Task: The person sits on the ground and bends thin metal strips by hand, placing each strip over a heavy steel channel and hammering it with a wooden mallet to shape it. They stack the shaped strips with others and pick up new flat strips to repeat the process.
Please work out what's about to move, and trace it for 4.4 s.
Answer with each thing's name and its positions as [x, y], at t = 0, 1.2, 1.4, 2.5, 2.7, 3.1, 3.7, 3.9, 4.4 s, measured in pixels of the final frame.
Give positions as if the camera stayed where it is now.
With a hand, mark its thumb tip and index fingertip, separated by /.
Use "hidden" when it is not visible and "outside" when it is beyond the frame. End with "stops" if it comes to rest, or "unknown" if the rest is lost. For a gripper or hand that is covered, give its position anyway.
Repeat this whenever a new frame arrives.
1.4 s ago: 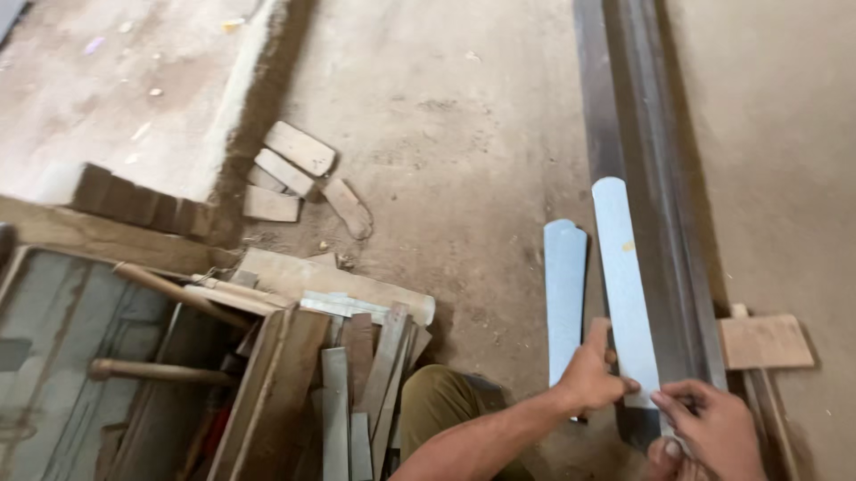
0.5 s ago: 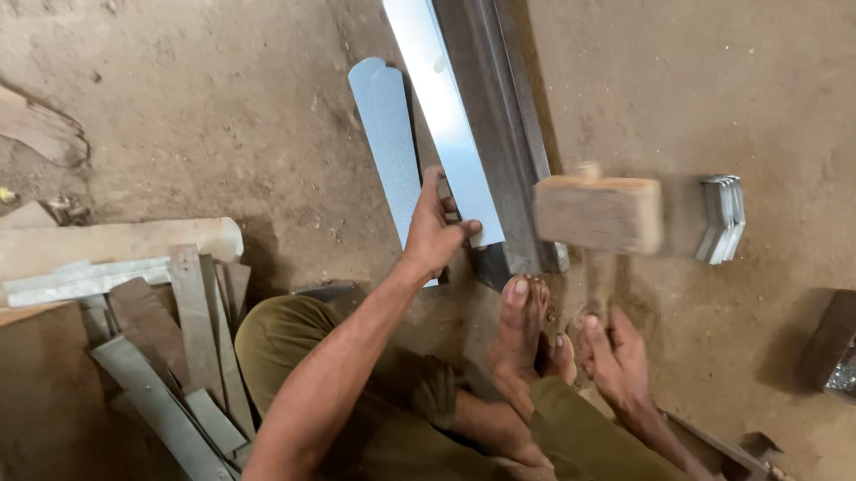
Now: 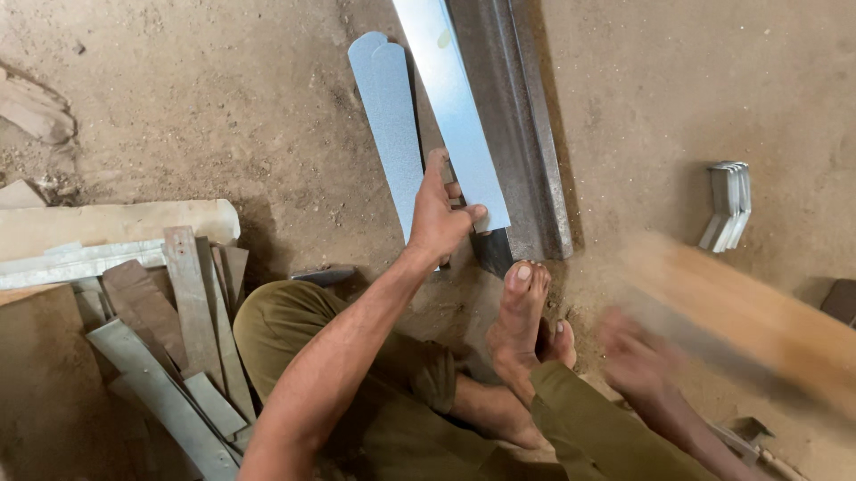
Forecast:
thin metal strip with rounded end: [452, 107] [471, 147] stops
wooden mallet: [749, 327] [628, 205] [601, 89] outside [854, 140] [789, 30] [825, 201] [576, 42] [816, 351]
left hand: [478, 206]/[461, 153] [455, 91]/[428, 68] [443, 27]/[436, 27] [444, 50]/[429, 46] [444, 49]/[430, 47] [440, 47]/[430, 50] [440, 48]/[432, 51] [430, 41]/[422, 51] [439, 51]/[429, 60]
right hand: [595, 314]/[596, 297] [597, 261]/[600, 266] [591, 175]/[576, 180] [657, 120]/[616, 125] [643, 133]/[604, 132] [673, 108]/[628, 121] [693, 215]/[650, 190] [624, 190]/[606, 185] [700, 290]/[653, 281]

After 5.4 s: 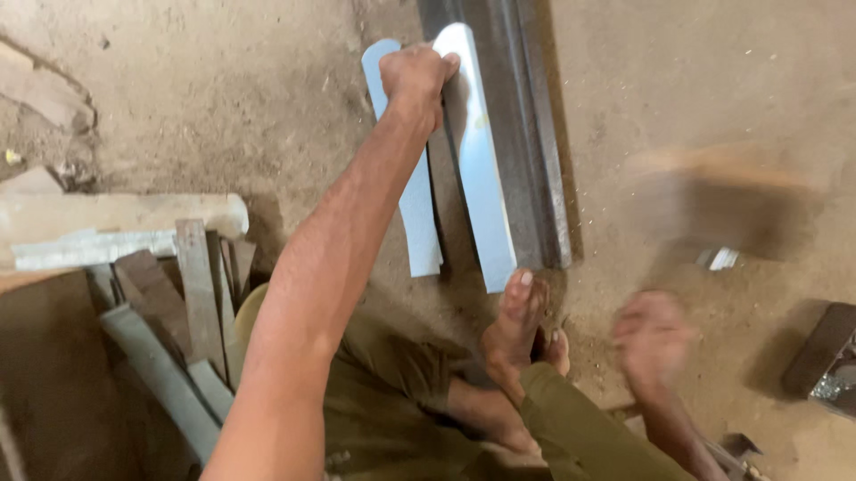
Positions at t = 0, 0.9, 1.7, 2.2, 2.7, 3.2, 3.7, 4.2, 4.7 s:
wooden mallet: [722, 207] [799, 228] [803, 89] outside outside outside [538, 108] [786, 289] [659, 179]
left hand: [449, 51]/[435, 64] [446, 58]/[440, 60] [448, 60]/[442, 64] [450, 57]/[442, 66] [447, 51]/[442, 56] [447, 55]/[443, 57] [442, 54]/[440, 61] [441, 54]/[435, 65] [490, 239]/[473, 208]
right hand: [655, 300]/[635, 305] [704, 257]/[644, 259] [681, 180]/[623, 192] [636, 122]/[596, 160] [597, 94]/[588, 136] [651, 117]/[610, 138] [593, 204]/[579, 216] [703, 275]/[647, 278] [623, 275]/[598, 288]

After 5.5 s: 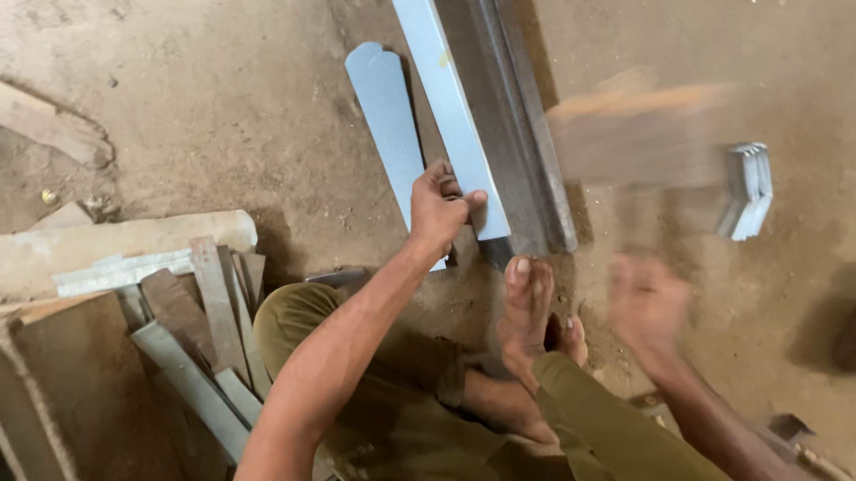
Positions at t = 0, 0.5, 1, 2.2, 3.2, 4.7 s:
thin metal strip with rounded end: [451, 110] [451, 110] [448, 106] [486, 136] [443, 101] [476, 150]
wooden mallet: [638, 140] [817, 357] [628, 180] [671, 184] [628, 202] outside
left hand: [484, 193]/[472, 175] [484, 192]/[474, 176] [488, 190]/[479, 173] [462, 197]/[467, 191] [473, 199]/[466, 176] [439, 20]/[433, 36]
right hand: [620, 268]/[624, 265] [716, 339]/[660, 323] [609, 277]/[609, 298] [466, 198]/[504, 164] [636, 322]/[630, 316] [561, 113]/[548, 140]

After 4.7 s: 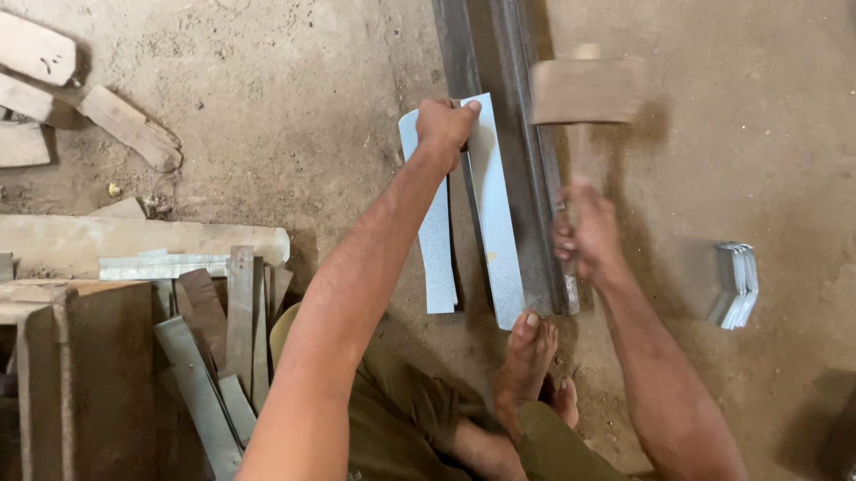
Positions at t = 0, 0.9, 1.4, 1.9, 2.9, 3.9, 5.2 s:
wooden mallet: [586, 96] [768, 142] [757, 111] [569, 208] [777, 258] [680, 217] [754, 127]
right hand: [571, 191]/[558, 212] [668, 212]/[634, 202] [674, 250]/[643, 243] [641, 296]/[630, 296] [691, 365]/[659, 357] [618, 287]/[605, 302] [612, 196]/[594, 214]

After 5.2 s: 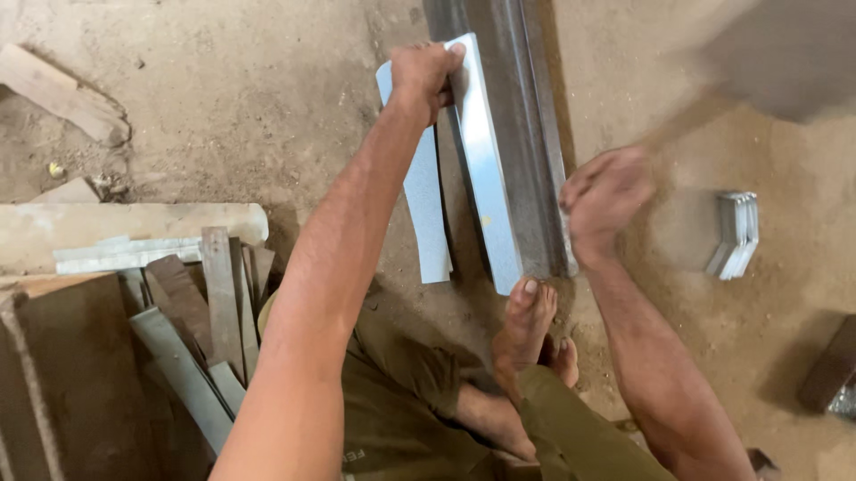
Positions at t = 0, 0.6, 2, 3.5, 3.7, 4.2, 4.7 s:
thin metal strip with rounded end: [484, 164] [486, 164] [471, 129] [618, 69] [679, 144] [661, 113] [479, 92]
wooden mallet: [776, 64] [627, 25] [787, 311] [631, 176] [631, 176] [631, 176] [624, 173]
left hand: [463, 45]/[457, 52] [462, 45]/[459, 54] [489, 177]/[476, 160] [537, 145]/[547, 126] [664, 152]/[682, 144] [551, 165]/[551, 142] [476, 87]/[466, 71]
right hand: [614, 148]/[592, 168] [590, 125]/[587, 150] [678, 295]/[638, 279] [674, 244]/[623, 241] [648, 225]/[612, 203] [534, 192]/[538, 174] [611, 276]/[617, 269]

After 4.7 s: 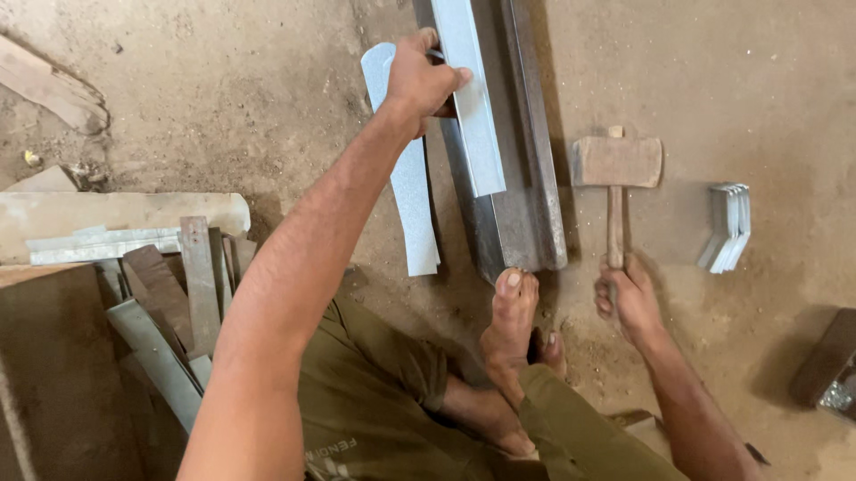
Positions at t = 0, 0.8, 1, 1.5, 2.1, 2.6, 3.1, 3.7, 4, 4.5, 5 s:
thin metal strip with rounded end: [469, 83] [475, 91] [475, 89] [486, 143] [490, 147] stops
wooden mallet: [617, 167] [825, 440] [626, 239] [591, 220] outside outside [501, 32] outside [587, 59] [663, 57] outside
left hand: [465, 77]/[456, 61] [471, 85]/[459, 67] [473, 87]/[462, 70] [492, 170]/[477, 165] [492, 167]/[482, 155] [491, 167]/[486, 154] [491, 166]/[484, 153] [494, 168]/[486, 155] [494, 169]/[488, 151] [497, 166]/[485, 147] [477, 28]/[457, 20]
right hand: [604, 272]/[610, 265] [625, 332]/[601, 316] [584, 315]/[583, 315] [581, 303]/[583, 316] [543, 100]/[562, 131] [585, 154]/[592, 160] [572, 167]/[590, 188] [572, 138]/[590, 149] [591, 176]/[601, 186] [603, 226]/[605, 231] [807, 374]/[759, 328]

